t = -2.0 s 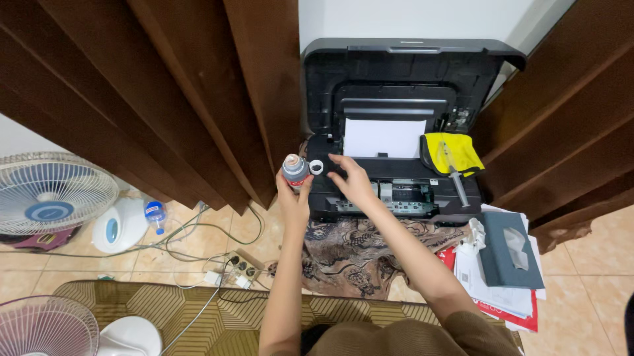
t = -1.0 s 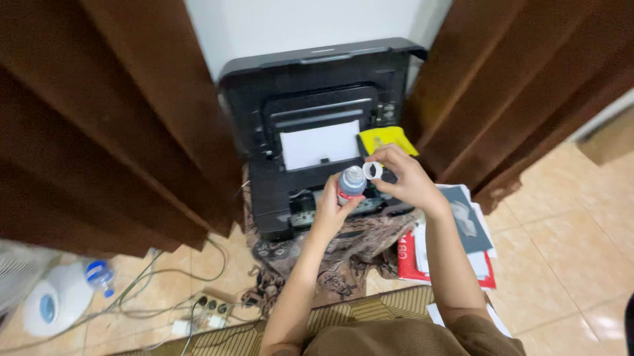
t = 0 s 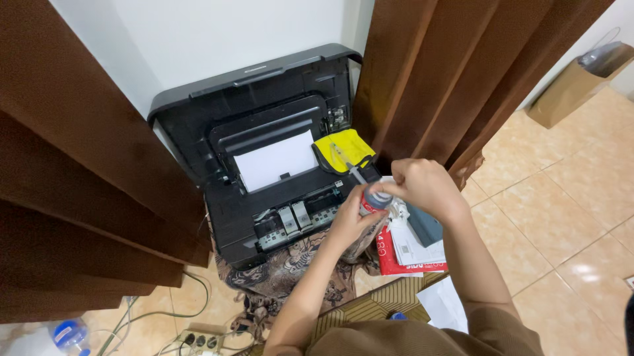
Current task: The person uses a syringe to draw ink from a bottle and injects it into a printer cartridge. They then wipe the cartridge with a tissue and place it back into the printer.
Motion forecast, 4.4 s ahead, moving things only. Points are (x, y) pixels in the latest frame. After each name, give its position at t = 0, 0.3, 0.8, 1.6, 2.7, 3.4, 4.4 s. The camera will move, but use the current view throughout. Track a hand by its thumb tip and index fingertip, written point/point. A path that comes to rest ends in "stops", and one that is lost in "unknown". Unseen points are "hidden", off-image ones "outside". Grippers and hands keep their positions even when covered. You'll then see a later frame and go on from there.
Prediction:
ink bottle with red label: (373, 201) (369, 192) (373, 194) (378, 196) (424, 216) (431, 211) (416, 227)
white bottle cap: (381, 194) (377, 179) (383, 183) (391, 183) (445, 201) (439, 202) (421, 221)
left hand: (386, 213)/(372, 187) (379, 206)/(364, 180) (384, 210)/(371, 182) (387, 214)/(381, 187) (423, 241)/(430, 208) (437, 229)/(421, 205) (408, 239)/(408, 218)
right hand: (376, 192)/(400, 186) (385, 186)/(383, 163) (381, 183)/(379, 169) (387, 195)/(389, 174) (422, 209)/(413, 215) (434, 212)/(433, 199) (407, 231)/(422, 219)

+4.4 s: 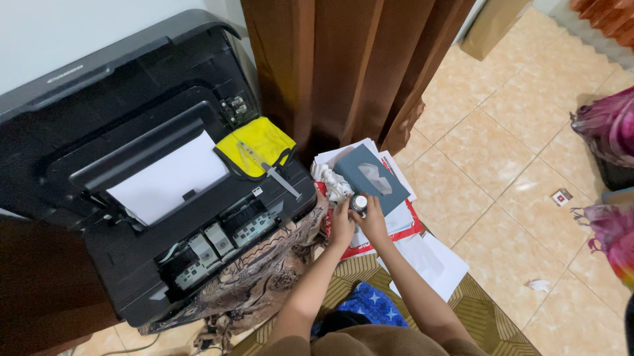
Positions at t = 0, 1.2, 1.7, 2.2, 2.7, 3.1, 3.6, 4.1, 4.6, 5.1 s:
white tissue sheet: (375, 178) (370, 173) (373, 167) (344, 167) (262, 178) (240, 218) (285, 240) (281, 225) (275, 211) (326, 200)
left hand: (354, 217)/(349, 195) (356, 217)/(350, 191) (363, 196)/(353, 174) (321, 176)/(290, 149) (233, 188)/(233, 184) (201, 208)/(197, 203) (266, 249)/(242, 214) (264, 203)/(271, 190) (267, 200)/(265, 174) (309, 196)/(317, 186)
right hand: (350, 212)/(362, 194) (379, 184)/(381, 178) (381, 160)/(384, 156) (354, 150)/(351, 144) (283, 172)/(295, 126) (277, 200)/(281, 193) (288, 220)/(287, 213) (286, 220)/(277, 197) (287, 234)/(285, 199) (338, 167)/(337, 167)

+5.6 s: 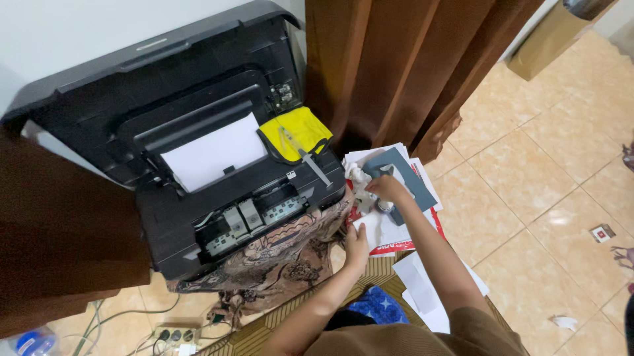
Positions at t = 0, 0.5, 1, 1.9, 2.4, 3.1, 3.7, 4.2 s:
white tissue sheet: (369, 229) (363, 223) (355, 187) (330, 207) (335, 198) (344, 213) (343, 219) (344, 209)
crumpled white tissue: (361, 184) (363, 183) (374, 151) (316, 203) (332, 203) (343, 214) (342, 216) (344, 206)
left hand: (363, 224)/(361, 221) (361, 218)/(356, 210) (333, 180)/(342, 168) (322, 194)/(321, 177) (321, 187)/(329, 179) (334, 208)/(337, 201) (335, 213)/(338, 208) (336, 205)/(340, 200)
right hand: (368, 190)/(368, 189) (375, 186)/(371, 184) (393, 152)/(400, 135) (335, 186)/(336, 169) (337, 203)/(345, 166) (372, 174)/(367, 172) (356, 173)/(350, 171) (370, 155)/(358, 154)

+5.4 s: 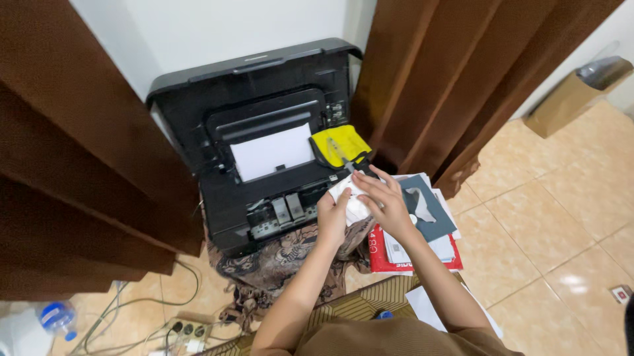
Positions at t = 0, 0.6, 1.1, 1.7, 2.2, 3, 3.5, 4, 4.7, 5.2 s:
white tissue sheet: (351, 201) (248, 199) (250, 209) (247, 213) (248, 214) (248, 212) (250, 210) (248, 211) (248, 211) (264, 212)
black ink cartridge: hidden hidden hidden hidden hidden (290, 212) (289, 211) (287, 213) (290, 211) (334, 195)
grey cartridge latch cover: (294, 206) (294, 206) (294, 206) (286, 205) (285, 199) (279, 198) stops
left hand: (349, 190)/(351, 184) (237, 196)/(236, 189) (237, 205)/(238, 199) (236, 207)/(238, 203) (236, 208)/(239, 203) (236, 207)/(239, 201) (238, 205)/(241, 199) (235, 206)/(238, 201) (237, 206)/(239, 200) (252, 205)/(255, 199)
right hand: (359, 199)/(353, 179) (300, 225)/(294, 206) (291, 225)/(286, 213) (290, 211)/(284, 204) (292, 189)/(294, 183) (291, 222)/(282, 210) (290, 223)/(285, 212) (292, 222)/(284, 212) (296, 224)/(294, 219) (350, 202)/(343, 197)

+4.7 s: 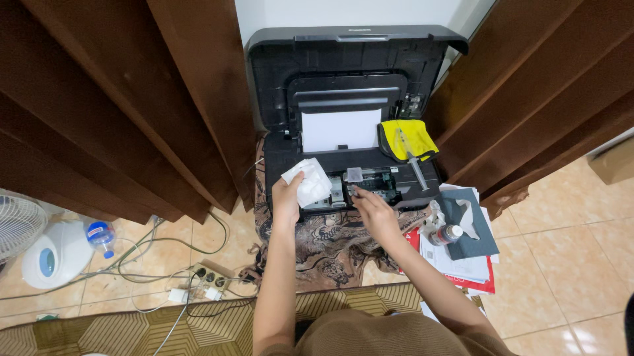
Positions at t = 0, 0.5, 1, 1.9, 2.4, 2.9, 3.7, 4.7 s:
white tissue sheet: (309, 182) (327, 185) (370, 198) (369, 200) (366, 195) (368, 196) (374, 187) (375, 182)
black ink cartridge: (355, 191) (396, 186) (393, 185) (387, 184) (383, 191) (389, 184) (385, 189) (384, 188)
left hand: (301, 174)/(303, 169) (318, 176)/(320, 171) (367, 186)/(370, 185) (362, 185)/(369, 186) (360, 183)/(368, 184) (360, 182)/(367, 183) (376, 187)/(372, 171) (387, 192)/(378, 171)
right hand: (358, 204)/(357, 199) (411, 197)/(405, 190) (409, 199)/(409, 193) (390, 200)/(399, 186) (389, 209)/(394, 189) (396, 202)/(402, 181) (390, 208)/(397, 187) (388, 208)/(402, 179)

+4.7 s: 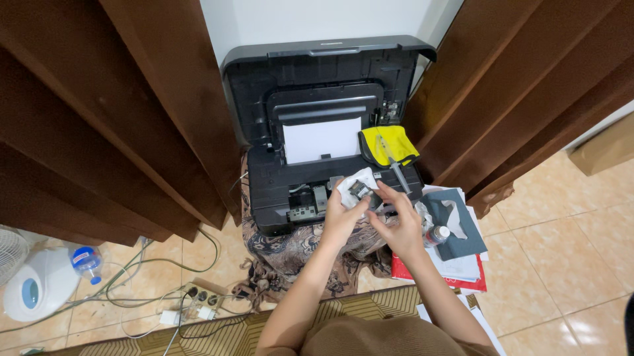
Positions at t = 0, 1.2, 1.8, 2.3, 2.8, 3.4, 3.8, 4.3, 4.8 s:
white tissue sheet: (357, 189) (343, 190) (342, 190) (343, 190) (342, 190) (343, 190) (344, 190) (335, 179) (334, 175)
black ink cartridge: (365, 194) (347, 191) (348, 189) (349, 189) (349, 189) (350, 190) (351, 190) (344, 183) (345, 180)
clear plastic syringe: (393, 164) (395, 160) (413, 185) (401, 189) stops
left hand: (369, 198)/(358, 178) (344, 187)/(336, 177) (344, 185)/(337, 177) (346, 185)/(338, 175) (346, 185)/(338, 176) (347, 186)/(339, 177) (347, 186)/(340, 177) (349, 185)/(334, 172) (349, 180)/(331, 165)
right hand: (369, 213)/(380, 184) (395, 166)/(403, 163) (430, 196)/(434, 184) (417, 197)/(418, 186) stops

